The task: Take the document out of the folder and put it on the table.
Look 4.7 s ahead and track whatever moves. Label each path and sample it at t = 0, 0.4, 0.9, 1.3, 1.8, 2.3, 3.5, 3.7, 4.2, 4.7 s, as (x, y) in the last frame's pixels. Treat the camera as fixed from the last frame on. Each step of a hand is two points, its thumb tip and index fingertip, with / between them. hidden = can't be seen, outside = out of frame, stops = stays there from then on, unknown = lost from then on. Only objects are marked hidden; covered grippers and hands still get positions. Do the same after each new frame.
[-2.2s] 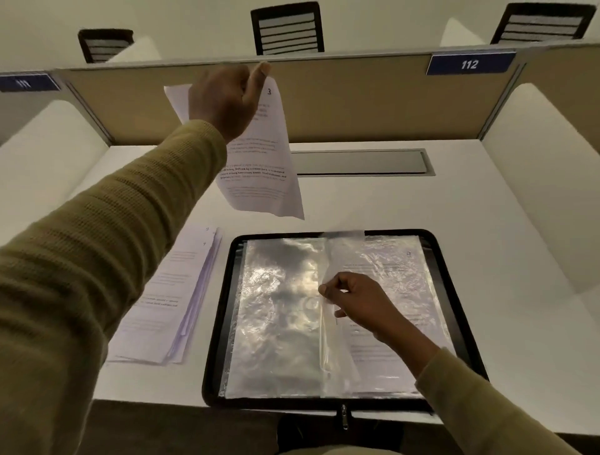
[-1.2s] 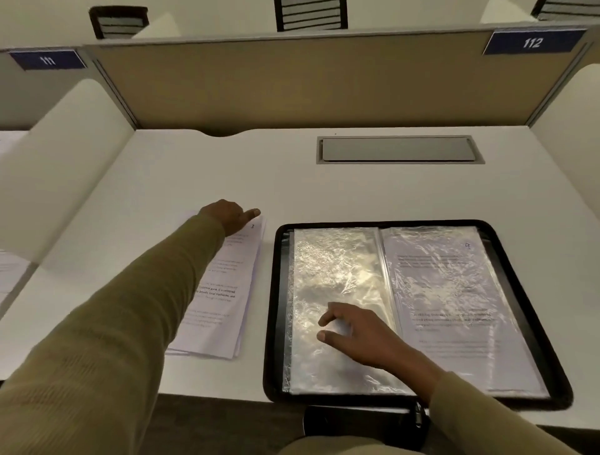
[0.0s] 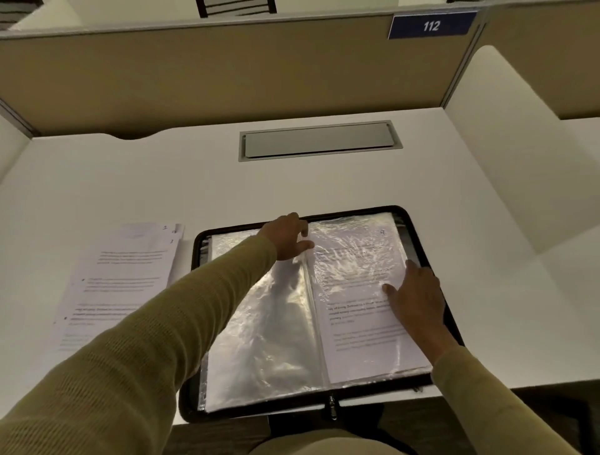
printed sheet numbered 9: (364, 296) (364, 296) (364, 296) (364, 296) (364, 296) (369, 299) (331, 150) (307, 132) (179, 201) (105, 298)
left hand: (312, 243)/(304, 235) (338, 234)/(334, 213) (349, 222)/(349, 211) (345, 217)/(348, 218) (341, 211)/(344, 214) (350, 231)/(346, 223) (294, 91)/(303, 94) (268, 71)/(277, 73) (162, 108)/(163, 106) (117, 219)/(124, 218)
right hand: (384, 287)/(409, 268) (406, 268)/(414, 270) (407, 271)/(414, 274) (409, 271)/(413, 268) (400, 268)/(407, 253) (406, 264)/(402, 262) (400, 288)/(398, 288) (389, 277)/(393, 289) (298, 264)/(305, 274) (216, 309)/(227, 310)

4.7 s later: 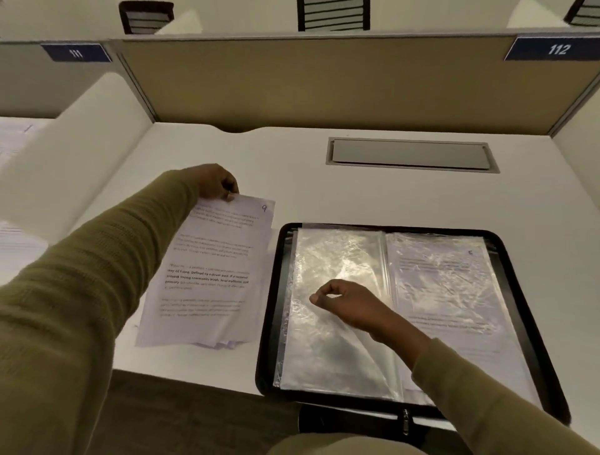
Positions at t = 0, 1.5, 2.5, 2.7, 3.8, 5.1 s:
printed sheet numbered 5: (450, 314) (450, 314) (450, 314) (450, 314) (444, 315) (436, 133)
left hand: (231, 198)/(235, 199) (382, 232)/(378, 225) (445, 234)/(444, 231) (443, 229)/(444, 233) (443, 244)/(441, 240) (417, 83)/(420, 88)
right hand: (310, 295)/(316, 299) (467, 304)/(501, 292) (509, 296)/(509, 297) (503, 295)/(505, 290) (507, 293)/(508, 292) (497, 314)/(499, 323)

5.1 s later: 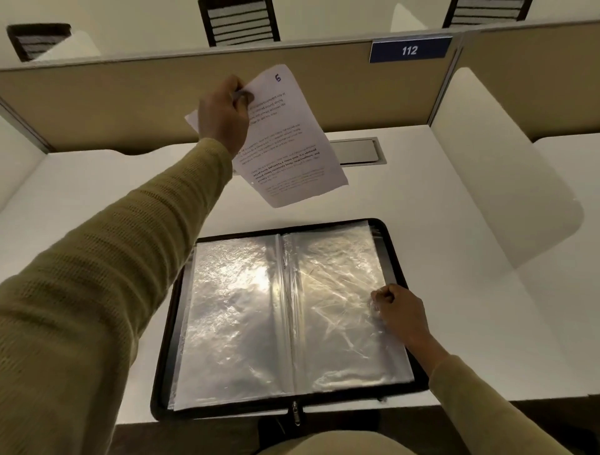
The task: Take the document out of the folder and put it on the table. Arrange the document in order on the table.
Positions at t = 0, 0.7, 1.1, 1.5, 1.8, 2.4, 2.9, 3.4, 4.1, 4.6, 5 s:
printed sheet numbered 5: (277, 139) (141, 201) (137, 282) (155, 303) (149, 304) (149, 304) (149, 304) (146, 292) (119, 269) (101, 269) (86, 271)
stack of printed papers: (105, 303) (105, 303) (105, 303) (105, 303) (105, 303) (105, 303) (132, 303) (130, 298) (100, 266) (77, 264) (56, 266)
left hand: (242, 96)/(247, 101) (129, 121)/(126, 123) (135, 215)/(129, 220) (151, 253)/(146, 239) (137, 268)/(116, 247) (94, 299)/(51, 305) (91, 300)/(70, 300) (81, 285)/(86, 291) (22, 287)/(32, 270) outside outside
right hand: (374, 294)/(376, 302) (348, 290)/(365, 281) (312, 314)/(342, 279) (270, 348)/(295, 308) (246, 359)/(266, 315) (151, 336)/(182, 310) (116, 327)/(151, 303) (116, 324)/(151, 294) (104, 274)/(102, 260) (91, 276)/(88, 250) (51, 269)/(62, 241)

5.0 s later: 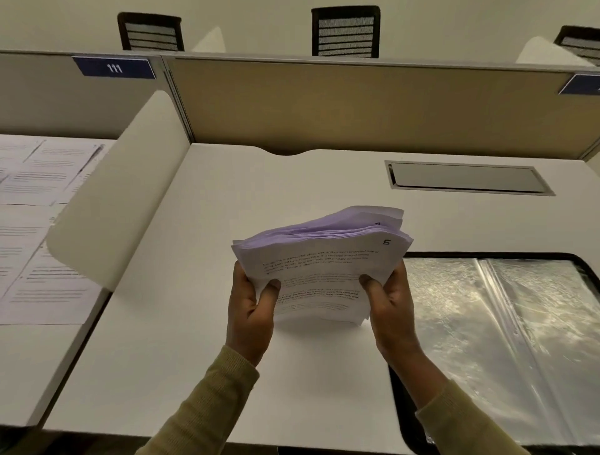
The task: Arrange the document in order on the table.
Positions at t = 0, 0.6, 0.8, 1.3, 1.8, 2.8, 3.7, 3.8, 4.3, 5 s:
printed sheet numbered 5: (319, 277) (319, 279) (319, 282) (310, 290) (311, 281) (299, 292) (310, 310) (321, 312) (322, 305) (306, 309)
stack of printed papers: (319, 270) (328, 279) (329, 284) (337, 310) (332, 292) (301, 289) (298, 321) (316, 319) (339, 308) (347, 301)
left hand: (273, 282)/(267, 250) (272, 265)/(273, 253) (269, 260)/(274, 251) (256, 257)/(219, 233) (248, 257)/(253, 253) (241, 300)/(240, 285) (284, 239)/(291, 230) (289, 238)/(273, 199) (286, 308)/(275, 315) (262, 312)/(264, 328)
right hand: (365, 279)/(372, 249) (362, 246)/(365, 208) (375, 245)/(405, 200) (370, 288)/(361, 283) (395, 272)/(390, 256) (362, 293)/(363, 276) (339, 287)/(337, 283) (343, 293)/(342, 287) (358, 306)/(355, 296) (356, 327)/(354, 319)

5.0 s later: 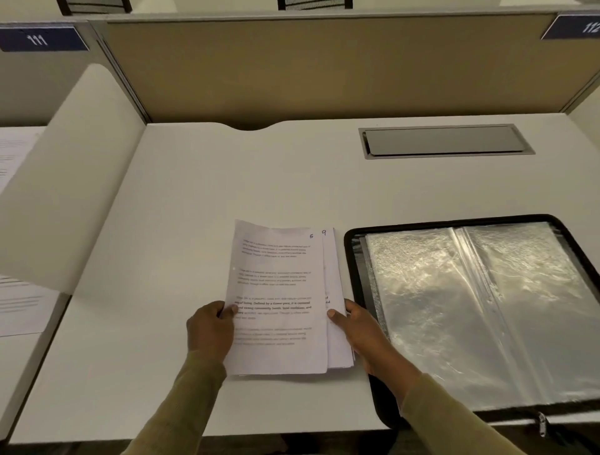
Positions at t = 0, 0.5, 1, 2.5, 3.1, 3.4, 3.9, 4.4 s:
printed sheet numbered 9: (333, 296) (324, 296) (353, 298) (444, 270) (446, 276) (462, 283) (424, 292) (374, 294)
printed sheet numbered 5: (277, 296) (262, 223) (355, 165) (368, 165) stops
stack of printed papers: (295, 298) (327, 294) (362, 291) (455, 269) (462, 279) (480, 287) (443, 298) (407, 308)
black zip folder with plastic sleeves: (487, 310) (487, 310) (487, 310) (484, 312) (519, 316) (531, 312) (540, 306) (540, 306)
left hand: (230, 304)/(234, 320) (225, 239)/(226, 243) (324, 171)/(317, 177) (366, 274)/(352, 272) (390, 273)/(389, 272) (411, 264)/(401, 261) (397, 281)/(389, 286) (341, 289)/(337, 303)
right hand: (329, 310)/(327, 301) (371, 302)/(366, 291) (405, 311)/(401, 298) (498, 303)/(490, 290) (504, 312)/(496, 299) (526, 319)/(518, 307) (489, 323)/(482, 306) (448, 322)/(443, 309)

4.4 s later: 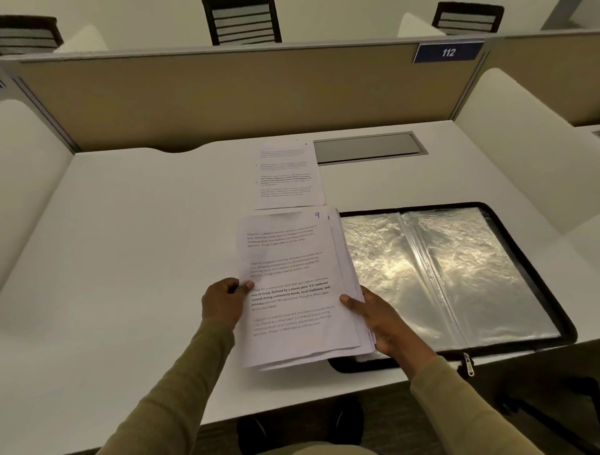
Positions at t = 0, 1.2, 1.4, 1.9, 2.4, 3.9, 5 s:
printed sheet numbered 3: hidden (312, 274) (299, 278) (267, 286) (246, 286) (191, 185) (182, 183)
printed sheet numbered 9: (292, 286) (219, 306) (205, 316) stops
printed sheet numbered 7: hidden hidden hidden hidden hidden (258, 254) (230, 271)
stack of printed papers: (307, 289) (311, 274) (298, 278) (266, 286) (264, 285) (258, 254) (263, 272)
left hand: (251, 281)/(248, 294) (176, 302)/(168, 314) (178, 301)/(157, 299) (224, 286)/(206, 295) (205, 275)/(198, 284) (160, 176)/(143, 176) (176, 271)/(180, 277)
right hand: (340, 295)/(338, 286) (344, 286)/(340, 275) (331, 289)/(329, 278) (301, 297)/(301, 284) (290, 289)/(291, 280) (283, 256)/(284, 251) (289, 276)/(290, 268)

